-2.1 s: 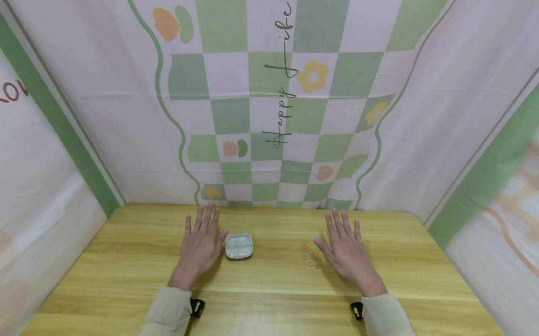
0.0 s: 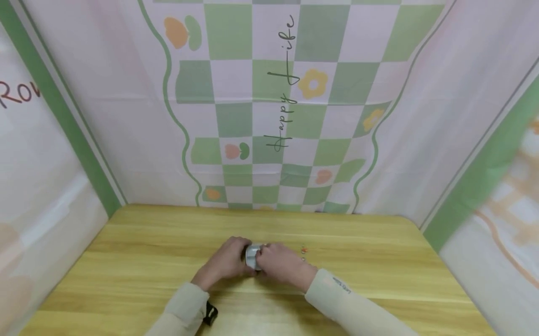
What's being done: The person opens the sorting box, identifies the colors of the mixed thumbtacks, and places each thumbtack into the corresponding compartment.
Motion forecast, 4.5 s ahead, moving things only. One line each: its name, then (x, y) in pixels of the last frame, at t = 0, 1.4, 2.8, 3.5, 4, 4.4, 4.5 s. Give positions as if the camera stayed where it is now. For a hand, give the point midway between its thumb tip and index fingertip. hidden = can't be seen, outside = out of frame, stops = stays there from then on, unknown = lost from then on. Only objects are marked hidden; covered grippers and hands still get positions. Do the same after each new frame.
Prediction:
silver thumbtack: (315, 267) (315, 267) (315, 267) (315, 267) (310, 266) (308, 264) (305, 261)
right hand: (272, 267) (270, 248) (269, 232) (299, 239) (321, 266) (321, 263) (319, 261)

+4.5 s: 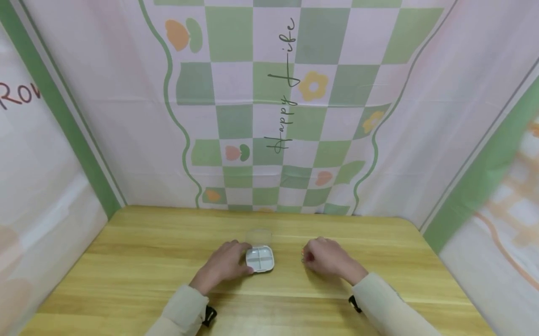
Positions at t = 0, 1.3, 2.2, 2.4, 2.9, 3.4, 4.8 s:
silver thumbtack: (305, 262) (267, 255) stops
silver thumbtack: hidden hidden (308, 262) (293, 256) (266, 250) (261, 253) (261, 253)
right hand: (319, 263) (295, 252) (324, 264) (305, 257) (278, 250) (281, 249) (310, 260)

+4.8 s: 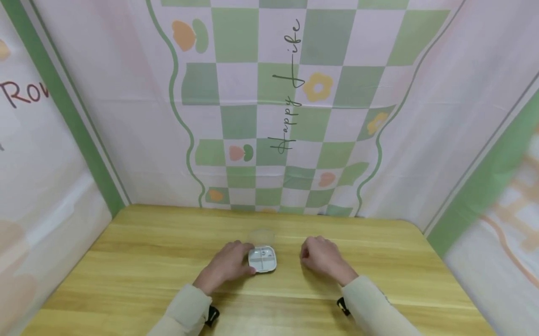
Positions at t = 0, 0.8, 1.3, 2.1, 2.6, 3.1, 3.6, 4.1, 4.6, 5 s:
silver thumbtack: (302, 258) (266, 262) stops
silver thumbtack: hidden hidden hidden (306, 252) (283, 252) (258, 261) stops
right hand: (313, 261) (278, 264) (296, 257) (316, 255) (293, 256) (268, 262) (268, 265) (288, 255) (317, 249) (318, 251)

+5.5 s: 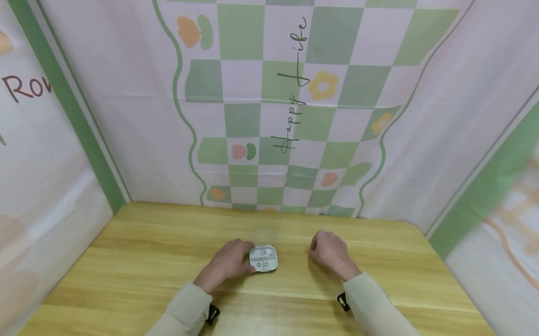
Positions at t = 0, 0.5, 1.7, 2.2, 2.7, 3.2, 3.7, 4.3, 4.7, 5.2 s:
orange thumbtack: (311, 249) (311, 250) (256, 251) (253, 255) stops
orange thumbtack: (307, 251) (307, 251) (307, 251) (307, 251) (307, 251) (307, 250) (307, 248) (275, 249) (257, 250) (257, 251)
right hand: (323, 252) (320, 252) (269, 252) (276, 252) (309, 244) (319, 251) (318, 250) (285, 250) (268, 252) (268, 252)

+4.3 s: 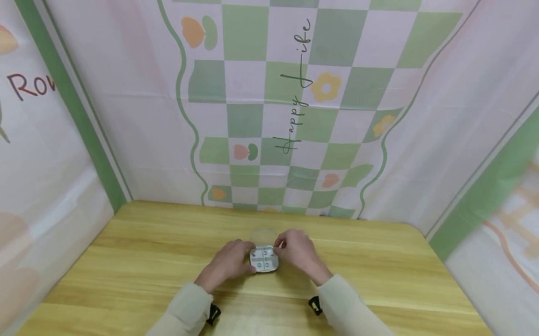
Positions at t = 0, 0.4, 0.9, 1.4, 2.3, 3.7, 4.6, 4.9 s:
silver thumbtack: (259, 265) (260, 265) (260, 264) (261, 264) (268, 263) (271, 266) stops
orange thumbtack: (275, 249) (258, 251) stops
green thumbtack: (307, 248) (307, 248) (307, 248) (307, 248) hidden (307, 248) (281, 250) (260, 260)
right hand: (286, 250) (269, 252) (268, 252) (271, 262) (276, 260) (318, 248) (292, 252) (272, 261)

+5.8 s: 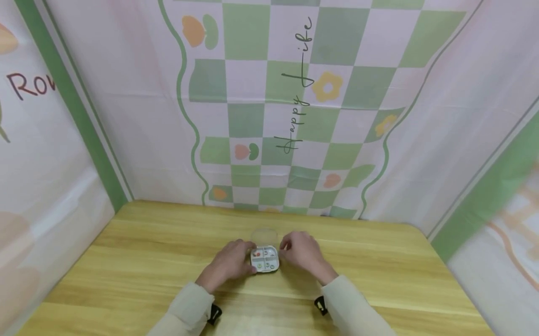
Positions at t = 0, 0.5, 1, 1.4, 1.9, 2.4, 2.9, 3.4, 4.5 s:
green thumbtack: hidden (308, 245) (304, 245) (266, 256) (260, 260) (262, 263) stops
right hand: (291, 252) (321, 246) (314, 248) (277, 257) (271, 261) (286, 256) (284, 263) stops

